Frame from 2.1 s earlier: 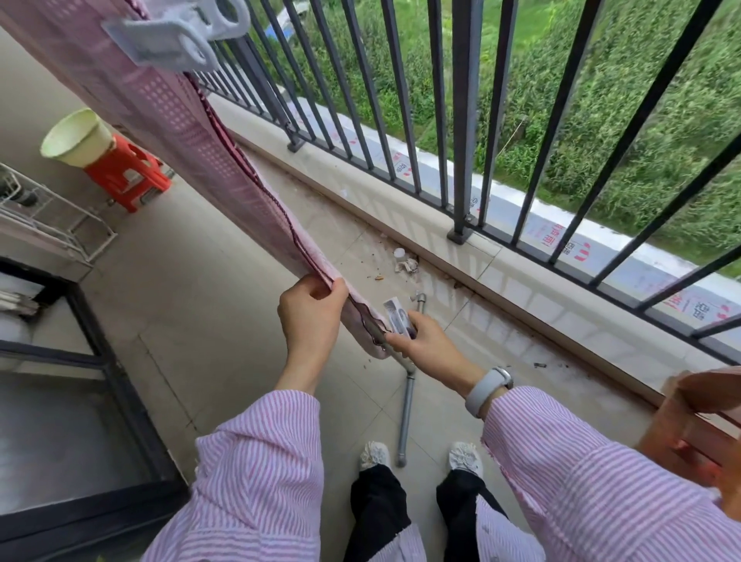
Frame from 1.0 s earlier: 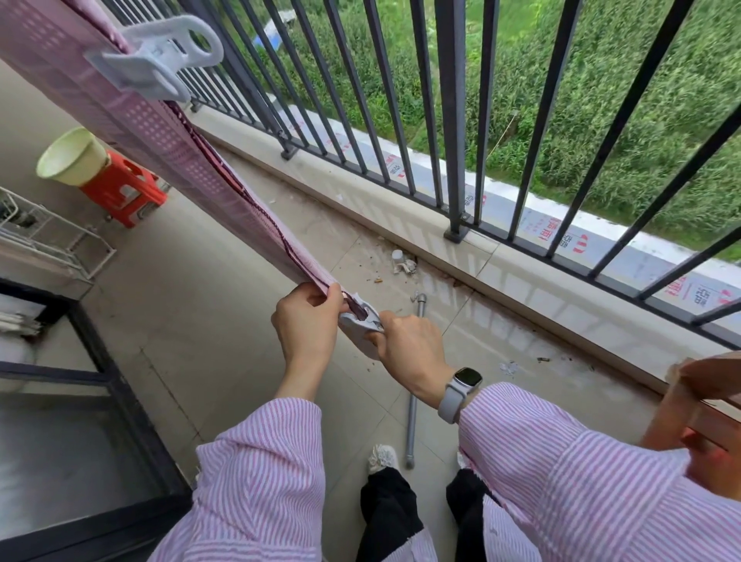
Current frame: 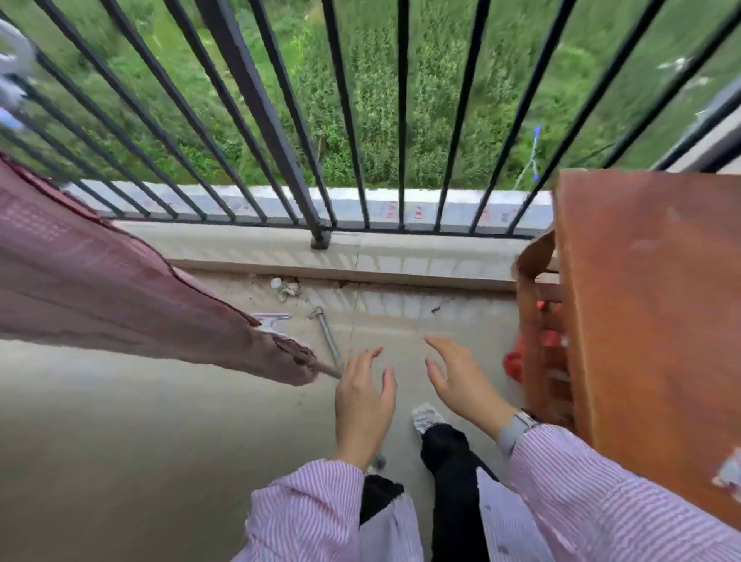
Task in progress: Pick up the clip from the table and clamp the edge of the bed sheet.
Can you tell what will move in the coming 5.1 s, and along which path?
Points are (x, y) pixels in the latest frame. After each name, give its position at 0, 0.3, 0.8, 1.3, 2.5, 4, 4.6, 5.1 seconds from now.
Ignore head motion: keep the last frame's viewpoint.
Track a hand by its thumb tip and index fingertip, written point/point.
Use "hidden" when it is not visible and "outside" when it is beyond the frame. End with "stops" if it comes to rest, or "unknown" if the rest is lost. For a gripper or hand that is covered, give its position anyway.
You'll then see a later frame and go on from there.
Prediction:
light gray plastic clip: (729, 473) (729, 473) (721, 456) (498, 397) outside outside outside outside
pink patterned bed sheet: (110, 290) (110, 290) (110, 290) (110, 290) (110, 290) (110, 290) outside outside
left hand: (387, 369)/(381, 348) (547, 414)/(545, 383) (636, 488)/(655, 439) (430, 404)/(424, 365) outside outside outside outside
right hand: (427, 361)/(425, 336) (616, 474)/(615, 448) (712, 459)/(734, 458) (494, 405)/(497, 409) outside outside outside outside

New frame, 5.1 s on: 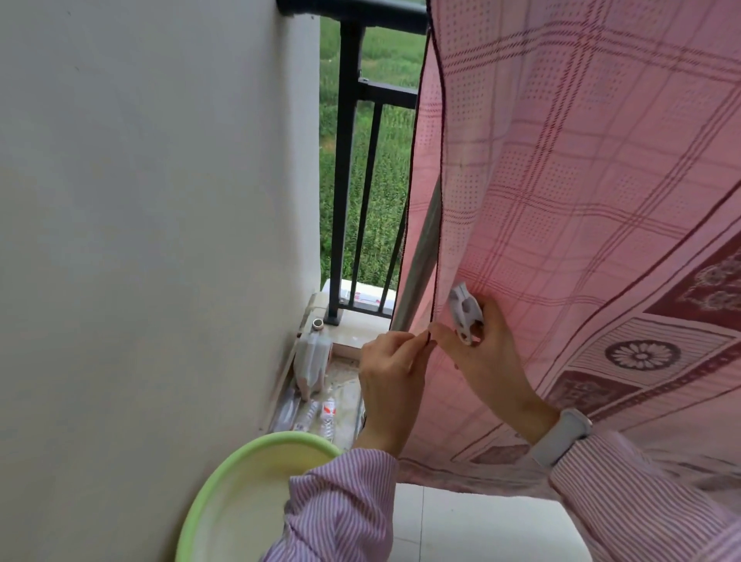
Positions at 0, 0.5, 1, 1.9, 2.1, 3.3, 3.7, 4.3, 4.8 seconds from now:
light gray plastic clip: (465, 312) (474, 305) (458, 308) (440, 301) (452, 296) (400, 234) (408, 234) (418, 223) hidden
pink patterned bed sheet: (573, 243) (596, 241) (594, 234) (573, 239) (582, 233) (586, 275) (579, 279) outside outside
left hand: (434, 340)/(428, 335) (398, 264)/(385, 243) (406, 243)/(395, 229) (407, 270)/(405, 255) (402, 263)/(405, 257) (390, 259)/(384, 255) (388, 261)/(386, 255) (622, 426)/(583, 379) outside
right hand: (430, 320)/(449, 312) (450, 306)/(456, 315) (433, 308)/(439, 319) (417, 309)/(424, 285) (437, 309)/(452, 289) (389, 202)/(404, 194) (401, 210)/(378, 190) (709, 437)/(680, 403) outside

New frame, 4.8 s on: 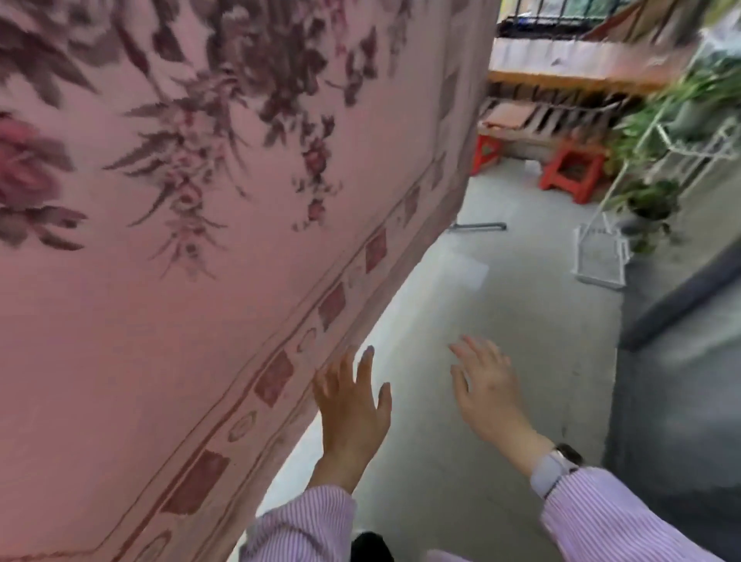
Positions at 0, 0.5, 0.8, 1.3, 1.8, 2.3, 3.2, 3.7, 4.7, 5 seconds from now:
light gray plastic clip: hidden (552, 58) (552, 58) (552, 58) (552, 58) (552, 58) (526, 63) (535, 100) (541, 252) (509, 369)
left hand: (385, 380)/(367, 345) (503, 209)/(503, 197) (541, 163)/(544, 158) (570, 94)/(568, 95) (550, 58)/(549, 59) (542, 55)/(538, 55) (518, 72)/(508, 72) (563, 120)/(558, 124) (596, 282)/(592, 299) (592, 429)/(584, 455)
right hand: (456, 366)/(453, 353) (561, 230)/(560, 223) (580, 179)/(576, 180) (596, 112)/(591, 112) (576, 64)/(571, 67) (563, 49)/(558, 50) (528, 63)/(526, 67) (536, 100)/(529, 103) (550, 255)/(540, 262) (512, 367)/(501, 378)

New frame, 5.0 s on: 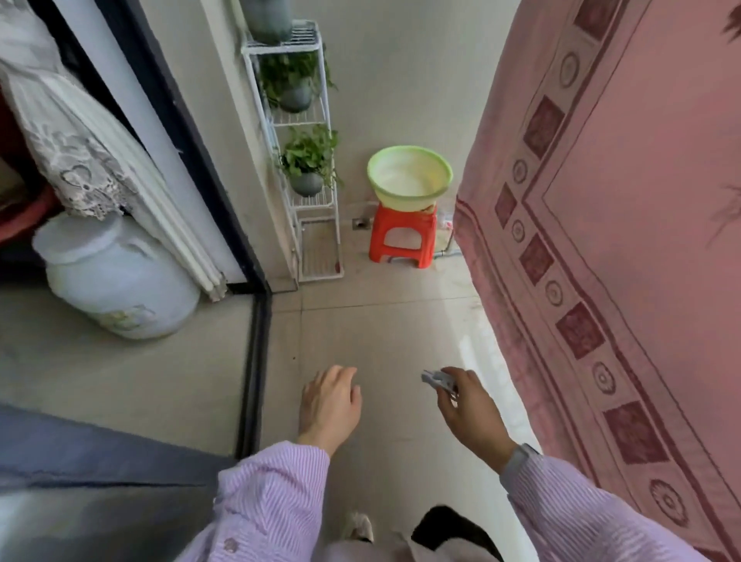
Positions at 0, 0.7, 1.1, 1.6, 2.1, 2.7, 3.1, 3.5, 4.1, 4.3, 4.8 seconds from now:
light gray plastic clip: (439, 381) (457, 127) (490, 67) (501, 61) (504, 51) (514, 52) (506, 56) (506, 43) (501, 6) (501, 14) (504, 29)
pink patterned bed sheet: (619, 243) (619, 243) (619, 243) (580, 25) (562, 15) (573, 19) (575, 23) (577, 13) (571, 23) stops
left hand: (355, 382)/(353, 364) (411, 136)/(418, 133) (456, 85)/(459, 85) (501, 57)/(501, 59) (492, 58)/(497, 56) (510, 50)/(515, 51) (502, 49)/(508, 52) (510, 48)/(512, 46) (505, 51)/(505, 55) stops
right hand: (438, 387)/(438, 374) (452, 126)/(460, 129) (487, 65)/(498, 66) (496, 68)/(507, 58) (498, 48)/(500, 59) (510, 53)/(510, 56) (498, 55)/(510, 50) (502, 45)/(514, 34) (500, 5)/(504, 4) (503, 7)/(503, 14) (507, 16)/(512, 23)

